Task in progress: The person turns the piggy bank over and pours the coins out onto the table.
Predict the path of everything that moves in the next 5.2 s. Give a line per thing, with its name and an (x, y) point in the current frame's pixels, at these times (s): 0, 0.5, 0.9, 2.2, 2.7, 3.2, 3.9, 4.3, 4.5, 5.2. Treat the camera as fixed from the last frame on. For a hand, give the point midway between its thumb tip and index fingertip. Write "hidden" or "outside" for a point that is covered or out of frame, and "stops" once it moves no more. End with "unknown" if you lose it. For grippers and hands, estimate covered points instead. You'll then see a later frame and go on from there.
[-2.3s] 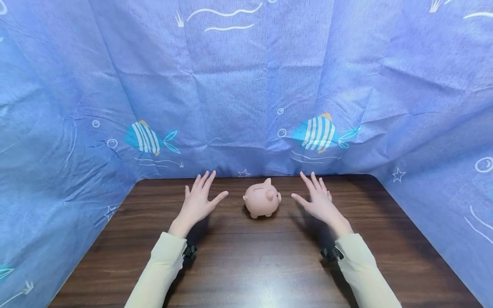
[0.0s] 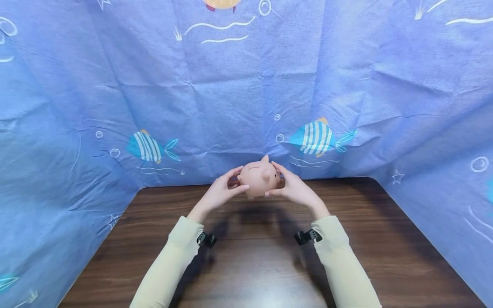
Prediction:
pink piggy bank: (259, 178) (260, 182) (262, 180) (252, 184) (249, 186) (249, 184) (249, 183) (251, 185) (252, 187) (254, 192)
left hand: (246, 178) (246, 180) (245, 182) (241, 185) (239, 185) (238, 184) (238, 184) (239, 185) (240, 186) (242, 188)
right hand: (269, 178) (270, 180) (273, 178) (260, 179) (263, 178) (270, 187) (260, 195) (259, 195) (259, 198) (260, 202)

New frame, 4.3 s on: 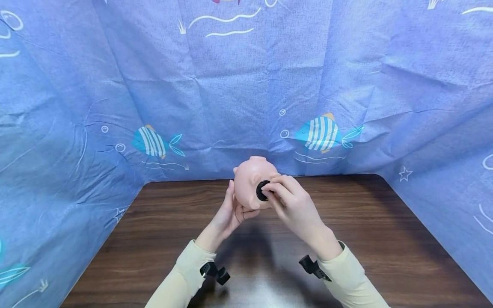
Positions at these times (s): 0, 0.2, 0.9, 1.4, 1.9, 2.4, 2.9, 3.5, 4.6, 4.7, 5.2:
pink piggy bank: (256, 181) (256, 183) (258, 188) (259, 192) (255, 186) (252, 181) (252, 182) (251, 182) (251, 183) (252, 183) (247, 181)
round black plug: (263, 190) (262, 193) (264, 196) (264, 200) (262, 191) (263, 186) (265, 187) (269, 186) (270, 188) (270, 188) (267, 185)

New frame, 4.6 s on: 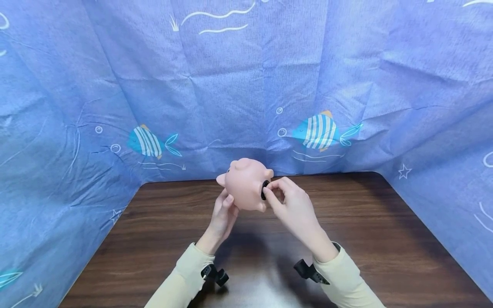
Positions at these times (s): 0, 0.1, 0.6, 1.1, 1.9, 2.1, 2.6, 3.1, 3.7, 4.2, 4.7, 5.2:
round black plug: (266, 188) (266, 189) (262, 186) (282, 173) (322, 158) (329, 162) (331, 179) (333, 191) (333, 195) stops
left hand: (237, 189) (238, 189) (233, 187) (228, 184) (226, 183) (226, 184) (224, 183) (224, 183) (225, 185) (227, 185) stops
right hand: (266, 192) (267, 193) (265, 191) (287, 176) (330, 160) (335, 163) (337, 180) (341, 194) (342, 194) (334, 181) (303, 179) (280, 181)

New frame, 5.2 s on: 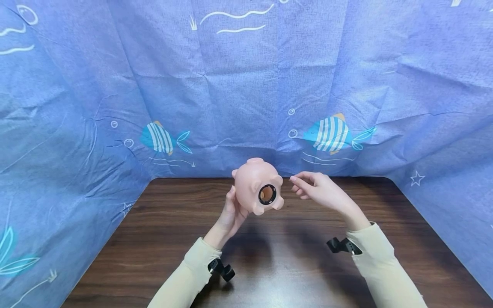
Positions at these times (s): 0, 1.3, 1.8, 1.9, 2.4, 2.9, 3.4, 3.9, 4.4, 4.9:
pink piggy bank: (257, 185) (262, 186) (264, 185) (264, 186) (266, 192) (267, 195) (269, 197) (269, 201) (269, 204) (268, 198)
left hand: (243, 185) (248, 183) (248, 183) (249, 183) (256, 191) (258, 196) (261, 199) (259, 201) (259, 203) (259, 198)
right hand: (292, 182) (281, 184) (280, 187) (279, 189) (277, 194) (278, 198) (279, 201) (277, 206) (277, 209) (278, 201)

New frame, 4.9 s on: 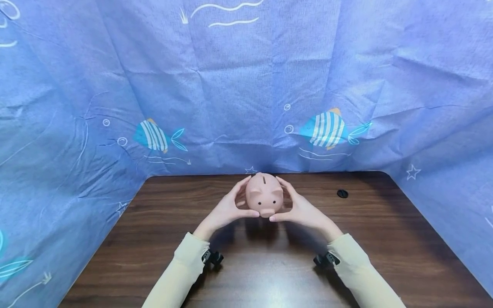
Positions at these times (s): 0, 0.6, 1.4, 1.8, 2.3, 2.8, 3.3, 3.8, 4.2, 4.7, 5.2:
pink piggy bank: (264, 195) (264, 190) (265, 202) (264, 195) (262, 185) (259, 198) (255, 197) (256, 188) (253, 189) (253, 192) (250, 185)
left hand: (255, 196) (254, 194) (255, 200) (255, 193) (249, 191) (249, 197) (247, 194) (246, 193) (243, 190) (244, 189) (237, 189)
right hand: (274, 198) (274, 196) (274, 200) (274, 195) (273, 192) (267, 195) (265, 195) (264, 195) (263, 190) (264, 196) (264, 195)

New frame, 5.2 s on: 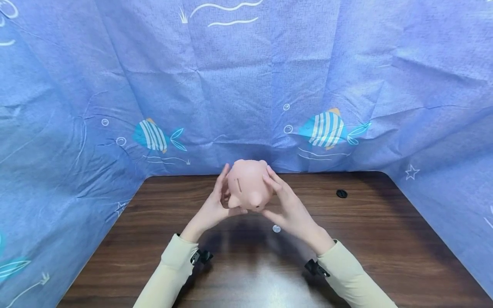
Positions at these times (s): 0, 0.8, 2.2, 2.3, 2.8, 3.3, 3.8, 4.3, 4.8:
pink piggy bank: (250, 185) (251, 197) (252, 194) (252, 186) (253, 185) (253, 200) (253, 193) (252, 201) (251, 179)
left hand: (236, 188) (242, 193) (242, 190) (241, 187) (241, 188) (243, 196) (235, 194) (243, 198) (237, 186)

